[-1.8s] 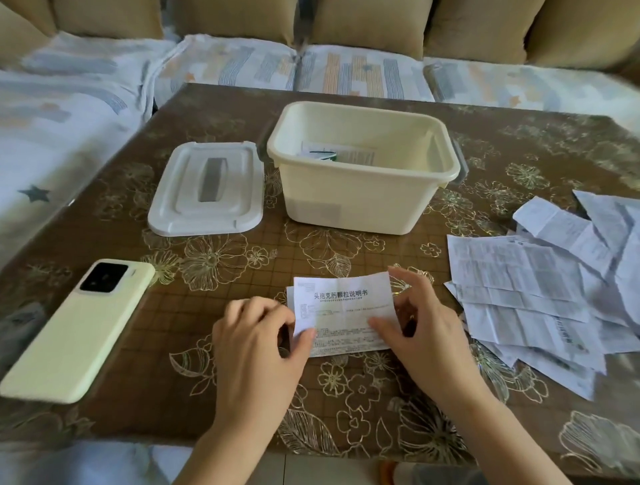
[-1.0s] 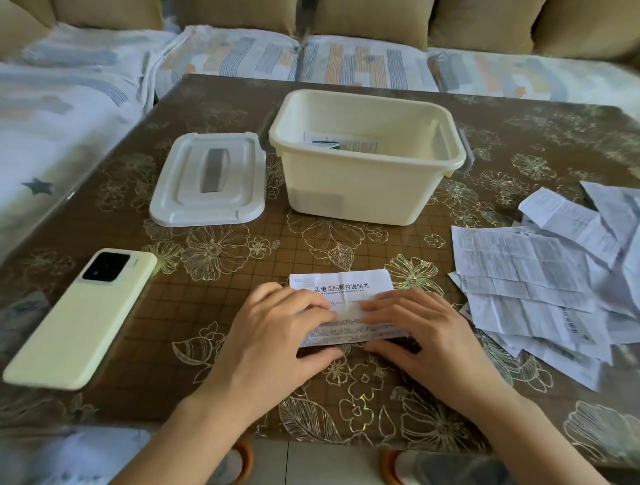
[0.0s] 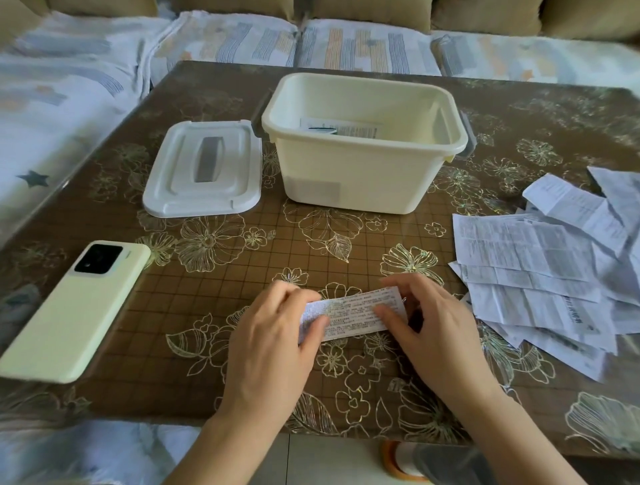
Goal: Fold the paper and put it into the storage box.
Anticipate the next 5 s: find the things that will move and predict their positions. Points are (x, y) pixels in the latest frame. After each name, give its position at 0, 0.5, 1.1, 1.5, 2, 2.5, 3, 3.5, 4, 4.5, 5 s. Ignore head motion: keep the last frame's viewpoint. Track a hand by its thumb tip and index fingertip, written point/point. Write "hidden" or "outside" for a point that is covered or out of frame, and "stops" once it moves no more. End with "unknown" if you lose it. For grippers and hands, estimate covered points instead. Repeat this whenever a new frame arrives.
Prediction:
white leaflet with bold black heading: (352, 314) (360, 313) (342, 312) (321, 320) (317, 320) (334, 231) (368, 112) (363, 135) (360, 139) (354, 147) (339, 158)
left hand: (325, 318)/(317, 300) (316, 326)/(332, 309) (353, 329)/(341, 305) (345, 341)/(320, 269) (328, 326)/(313, 290) (336, 225)/(336, 218) (321, 65)/(333, 70) (319, 122)/(333, 135) (324, 153)/(331, 153) (324, 158)/(327, 158) (313, 134)/(325, 146)
right hand: (374, 306)/(381, 284) (354, 311)/(363, 266) (353, 291)/(354, 306) (350, 318)/(331, 311) (328, 328)/(313, 287) (331, 237)/(335, 229) (367, 111)/(370, 107) (363, 128)/(367, 126) (359, 130)/(364, 128) (353, 140)/(351, 135) (344, 154)/(339, 149)

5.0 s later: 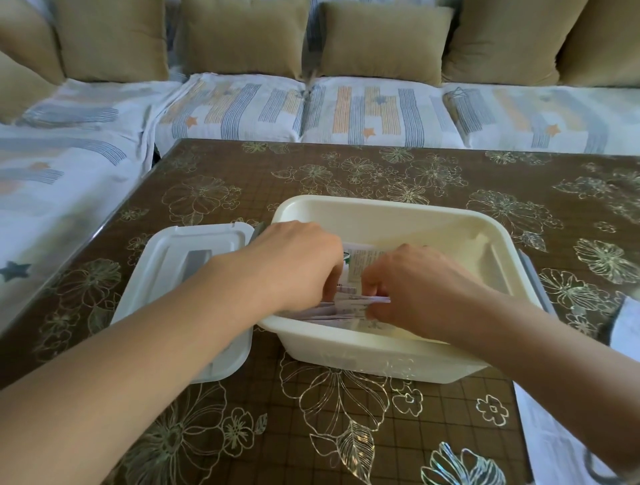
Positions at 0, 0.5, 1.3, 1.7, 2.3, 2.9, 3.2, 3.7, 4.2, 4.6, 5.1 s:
white leaflet with bold black heading: (355, 305) (323, 305) hidden hidden hidden hidden hidden hidden hidden hidden hidden
white leaflet with blue dot and black line: (550, 435) (550, 435) (550, 435) (550, 435) (550, 435) (546, 481) outside outside outside outside outside
left hand: (319, 278)/(336, 289) (325, 242)/(341, 251) (325, 240)/(342, 248) (328, 241)/(345, 252) (556, 371)/(575, 374) outside outside outside outside outside outside
right hand: (361, 303)/(355, 289) (344, 290)/(345, 296) (366, 292)/(353, 300) (359, 292)/(354, 298) outside outside outside outside outside outside outside

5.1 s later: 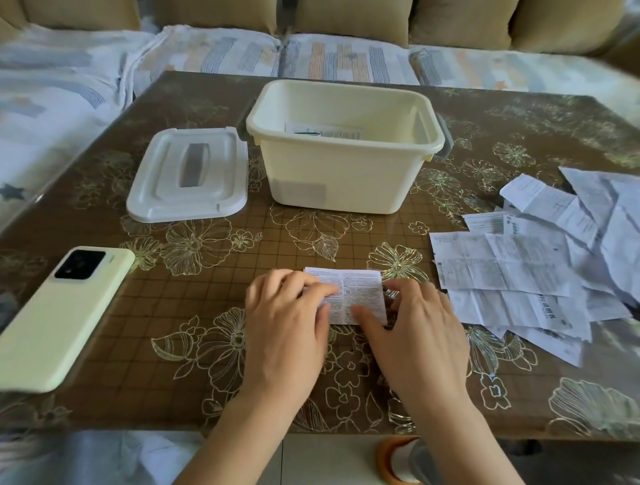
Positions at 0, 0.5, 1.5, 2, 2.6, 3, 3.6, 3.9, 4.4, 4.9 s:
white leaflet with blue dot and black line: (345, 296) (345, 293) (321, 294) (321, 287) (380, 198) (381, 136) (353, 199) (344, 202) (334, 202) (298, 201)
cream plastic storage box: (344, 146) (344, 146) (344, 146) (344, 146) (351, 138) (338, 163) (345, 180) stops
left hand: (322, 305)/(327, 287) (338, 308)/(333, 275) (326, 320)/(306, 255) (313, 300)/(314, 305) (308, 143)/(315, 124) (323, 192)/(332, 177) (314, 169)/(313, 168) (302, 163)/(308, 168) (304, 187)/(301, 175) (287, 130)/(285, 138)
right hand: (351, 299)/(385, 273) (335, 306)/(388, 294) (344, 316)/(332, 307) (356, 305)/(336, 280) (403, 171)/(404, 166) (405, 98)/(402, 89) (347, 155)/(338, 157) (340, 156)/(337, 153) (332, 159)/(331, 153) (300, 175)/(298, 180)

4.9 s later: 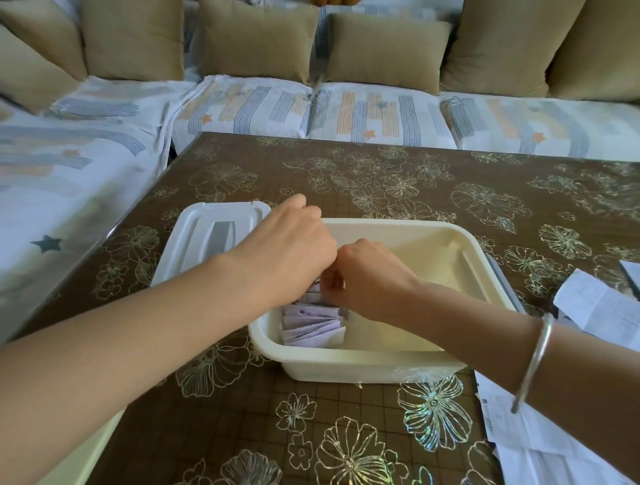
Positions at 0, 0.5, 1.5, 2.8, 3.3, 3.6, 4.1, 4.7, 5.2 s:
creased white leaflet with blue logo: (520, 422) (520, 422) (554, 449) outside outside outside outside outside outside
left hand: (315, 244)/(313, 264) (342, 272)/(332, 279) (429, 399)/(436, 350) outside outside outside/(308, 438) outside/(346, 472) outside/(330, 421) outside
right hand: (325, 285)/(324, 291) (361, 261)/(348, 262) (537, 469)/(528, 447) (425, 466)/(414, 439) outside/(412, 480) outside/(405, 460) outside/(416, 458) outside outside/(335, 475)

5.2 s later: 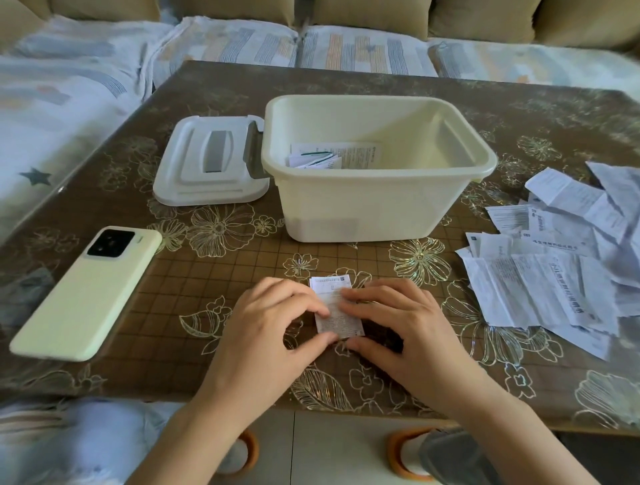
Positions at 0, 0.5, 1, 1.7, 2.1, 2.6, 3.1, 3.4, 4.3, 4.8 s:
creased white leaflet with blue logo: (335, 305) (336, 302) (339, 300) (340, 300) (345, 241) (358, 156) (350, 173) (344, 174) (309, 165) hidden
left hand: (338, 332)/(329, 314) (329, 321)/(327, 319) (328, 286)/(324, 288) (330, 304)/(328, 293) (335, 244)/(330, 239) (311, 97)/(346, 117) (304, 158)/(340, 175) (305, 160)/(337, 179) (268, 110)/(297, 132) (421, 168)/(390, 156)
right hand: (345, 339)/(337, 302) (346, 334)/(353, 308) (349, 305)/(352, 281) (343, 314)/(344, 299) (355, 234)/(351, 235) (359, 155)/(363, 154) (360, 162)/(355, 164) (350, 162)/(346, 163) (310, 157)/(312, 161) (505, 193)/(498, 190)

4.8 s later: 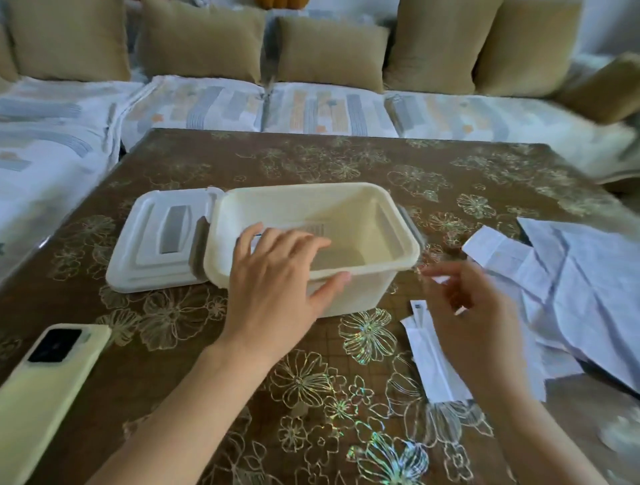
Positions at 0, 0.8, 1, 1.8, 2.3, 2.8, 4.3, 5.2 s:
white leaflet with Chinese title and corner logos: (445, 360) (455, 376) (398, 419) (333, 389) (321, 431) (314, 424) (305, 421) (299, 412)
left hand: (348, 269)/(326, 249) (363, 371)/(368, 341) (372, 382)/(374, 353) (300, 404)/(305, 388) (303, 433)/(290, 444) (296, 434)/(270, 383) (297, 436)/(297, 431) (305, 428)/(303, 410)
right hand: (427, 282)/(420, 281) (433, 366)/(467, 334) (392, 415)/(401, 348) (356, 389)/(357, 387) (338, 421)/(344, 420) (332, 415)/(336, 380) (319, 434)/(325, 426) (312, 418)/(308, 410)

